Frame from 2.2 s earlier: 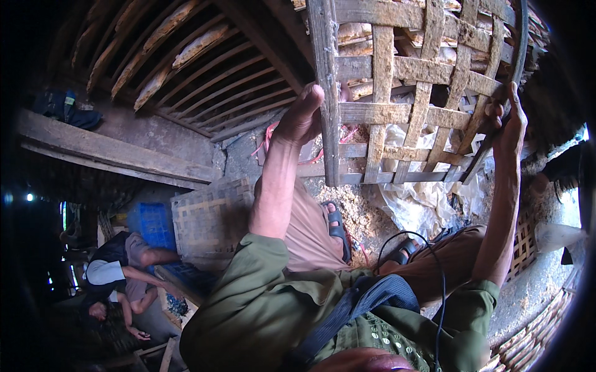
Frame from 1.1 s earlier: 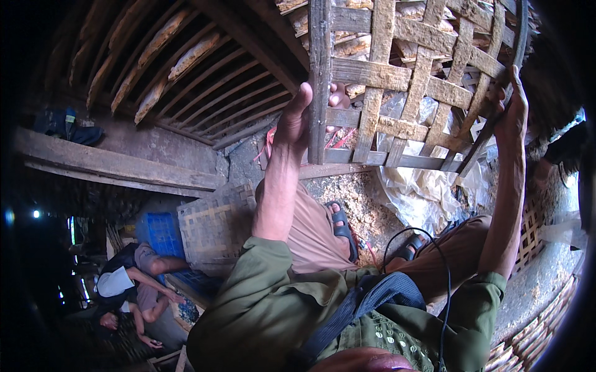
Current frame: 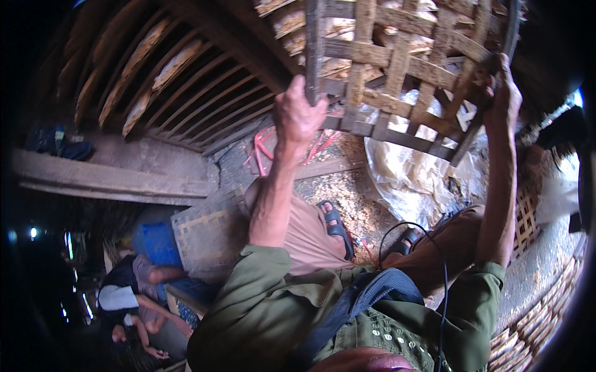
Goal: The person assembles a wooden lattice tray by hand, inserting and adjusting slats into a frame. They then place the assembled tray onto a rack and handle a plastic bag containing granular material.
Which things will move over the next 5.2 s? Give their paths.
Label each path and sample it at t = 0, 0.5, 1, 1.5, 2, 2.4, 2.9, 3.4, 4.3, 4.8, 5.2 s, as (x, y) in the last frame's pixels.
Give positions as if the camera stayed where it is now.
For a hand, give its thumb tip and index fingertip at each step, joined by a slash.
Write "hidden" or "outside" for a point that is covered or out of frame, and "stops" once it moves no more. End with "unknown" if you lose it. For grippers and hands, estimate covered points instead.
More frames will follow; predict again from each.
woven bamboo lattice tray: (408, 35) (344, 40) (369, 56) (370, 62) (379, 54) (369, 52) (364, 44) (344, 39) (326, 55) (313, 56) (308, 57)
left hand: (321, 96)/(310, 89) (247, 69)/(271, 85) (259, 72)/(277, 96) (257, 71)/(276, 93) (257, 70)/(277, 94) (253, 72)/(274, 93) (242, 72)/(265, 89) (227, 76)/(251, 87) (213, 79)/(242, 85) (211, 82)/(239, 87) (207, 85)/(236, 91)
right hand: (499, 57)/(488, 60) (457, 59)/(433, 68) (499, 54)/(472, 52) (505, 59)/(468, 57) (516, 60)/(474, 69) (504, 55)/(462, 63) (487, 53)/(450, 68) (452, 76)/(434, 87) (425, 138)/(428, 131) (422, 115)/(431, 75) (419, 117)/(424, 84)

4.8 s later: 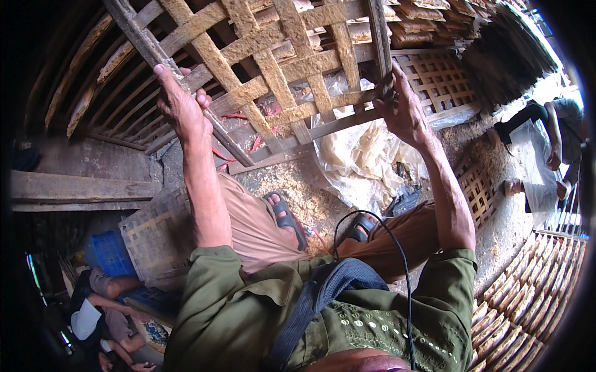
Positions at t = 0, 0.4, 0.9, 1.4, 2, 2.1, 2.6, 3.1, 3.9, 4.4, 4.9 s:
woven bamboo lattice tray: (268, 39) (263, 40) (254, 22) (343, 44) (350, 61) (349, 59) (331, 56) (338, 58) (343, 62) (348, 79) (350, 81)
left hand: (157, 67)/(185, 73) (152, 70)/(182, 77) (162, 69)/(191, 78) (224, 64)/(240, 87) (228, 64)/(235, 83) (227, 63)/(234, 84) (219, 62)/(227, 84) (224, 63)/(230, 84) (227, 63)/(232, 85) (237, 68)/(238, 87) (237, 68)/(236, 88)
right hand: (377, 102)/(389, 64) (373, 104)/(381, 72) (377, 125)/(380, 117) (456, 56)/(448, 45) (477, 63)/(468, 55) (474, 61)/(467, 53) (472, 59)/(474, 61) (436, 60)/(454, 50) (448, 58)/(459, 56) (439, 66)/(438, 64) (449, 62)/(445, 53)

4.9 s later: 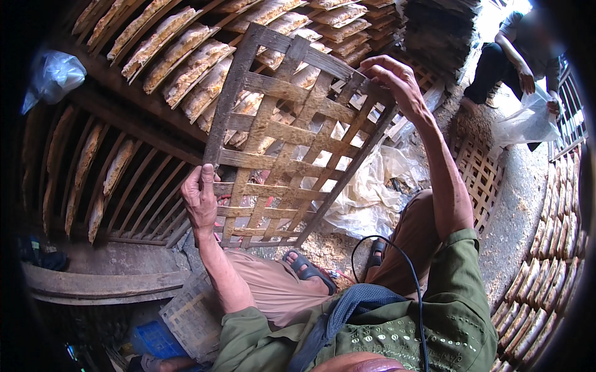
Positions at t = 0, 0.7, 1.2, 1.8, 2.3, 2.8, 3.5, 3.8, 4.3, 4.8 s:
woven bamboo lattice tray: (292, 141) (292, 146) (294, 146) (294, 145) (294, 147) (264, 137) (260, 127) (261, 119) (259, 118) (277, 122)
left hand: (207, 165)/(215, 179) (214, 163)/(219, 182) (216, 163)/(220, 182) (217, 163)/(220, 182) (216, 163)/(220, 182) (186, 159)/(208, 171) (180, 168)/(203, 178) (181, 165)/(203, 175) (178, 167)/(201, 177) (192, 164)/(207, 177)
right hand: (365, 76)/(361, 68) (348, 85)/(352, 86) (356, 84)/(352, 83) (357, 76)/(353, 82) (360, 71)/(355, 75) (356, 76)/(342, 82) (351, 79)/(340, 82) (353, 77)/(345, 82) (351, 78)/(341, 80) (374, 62)/(381, 49)

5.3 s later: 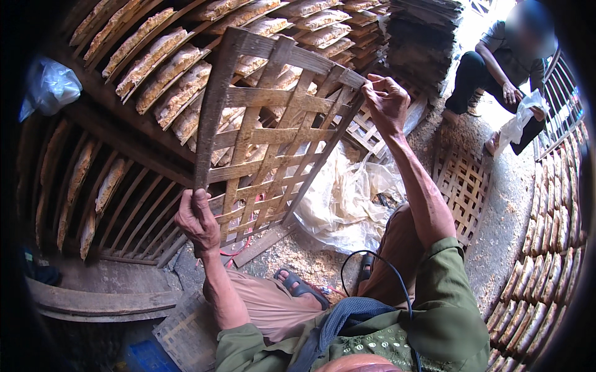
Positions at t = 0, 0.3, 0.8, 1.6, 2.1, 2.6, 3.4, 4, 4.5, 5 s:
woven bamboo lattice tray: (272, 141) (279, 143) (264, 141) (262, 140) (258, 145) (266, 144) (268, 146) (261, 144) (268, 143) (273, 140)
left hand: (198, 188)/(204, 198) (208, 190)/(210, 198) (187, 186)/(196, 194) (182, 189)/(193, 198) (180, 191)/(191, 199) (181, 187)/(196, 198) (184, 185)/(198, 198) (181, 185)/(197, 196) (187, 182)/(204, 196) (199, 182)/(212, 195)
right hand: (366, 83)/(369, 83) (365, 88)/(371, 89) (382, 79)/(382, 73) (363, 82)/(361, 67) (369, 80)/(366, 80) (372, 75)/(362, 73) (355, 93)/(356, 67) (346, 89)/(346, 80) (337, 91)/(356, 77) (331, 101)/(382, 70)

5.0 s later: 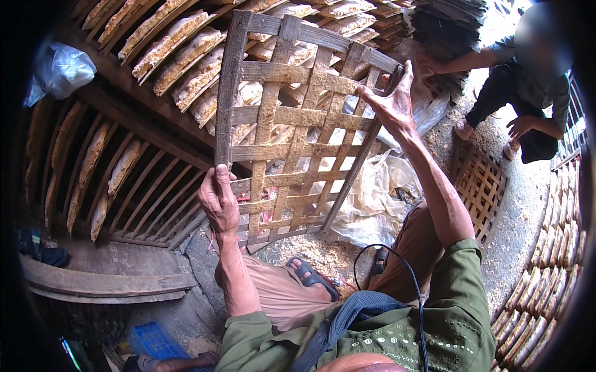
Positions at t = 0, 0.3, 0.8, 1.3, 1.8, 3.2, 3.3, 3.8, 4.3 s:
woven bamboo lattice tray: (298, 126) (297, 124) (291, 121) (294, 125) (286, 125) (311, 132) (313, 133) (314, 132) (291, 123)
left hand: (219, 166)/(231, 180) (216, 167)/(227, 179) (213, 170)/(225, 181) (209, 167)/(225, 180) (204, 165)/(223, 177) (248, 164)/(257, 177) (251, 163)/(259, 177) (253, 166)/(262, 178) (221, 166)/(239, 176)
right hand: (358, 91)/(410, 64) (363, 89)/(393, 64) (357, 91)/(385, 63) (362, 87)/(377, 67) (362, 87)/(362, 72) (318, 126)/(318, 131) (320, 126)/(320, 132) (323, 125)/(324, 136) (317, 126)/(328, 127)

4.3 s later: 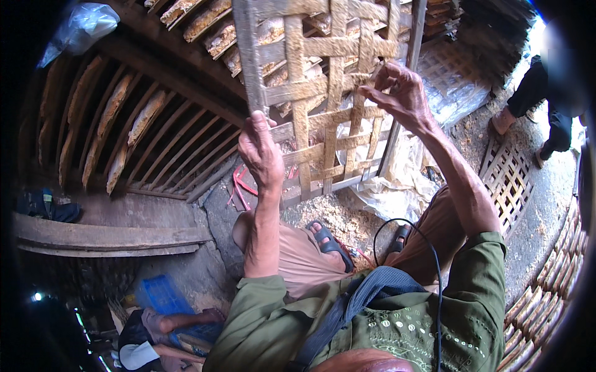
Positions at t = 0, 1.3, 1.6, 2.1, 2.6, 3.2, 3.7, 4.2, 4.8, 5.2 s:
woven bamboo lattice tray: (335, 76) (292, 74) (312, 59) (316, 64) (311, 60) (313, 65) (300, 23) (386, 38) (314, 46) (248, 109)
left hand: (253, 113)/(272, 127) (207, 124)/(233, 126) (226, 121)/(251, 126) (228, 119)/(252, 125) (226, 120)/(249, 126) (226, 117)/(251, 124) (245, 122)/(261, 116) (312, 147)/(308, 147) (248, 105)/(273, 108) (145, 206)/(169, 195)
right hand: (363, 84)/(375, 87) (392, 64)/(388, 73) (393, 61)/(391, 61) (396, 65)/(396, 69) (400, 60)/(395, 64) (415, 53)/(400, 55) (421, 49)/(415, 78) (479, 44)/(464, 56) (431, 62)/(427, 55) (384, 91)/(380, 85)

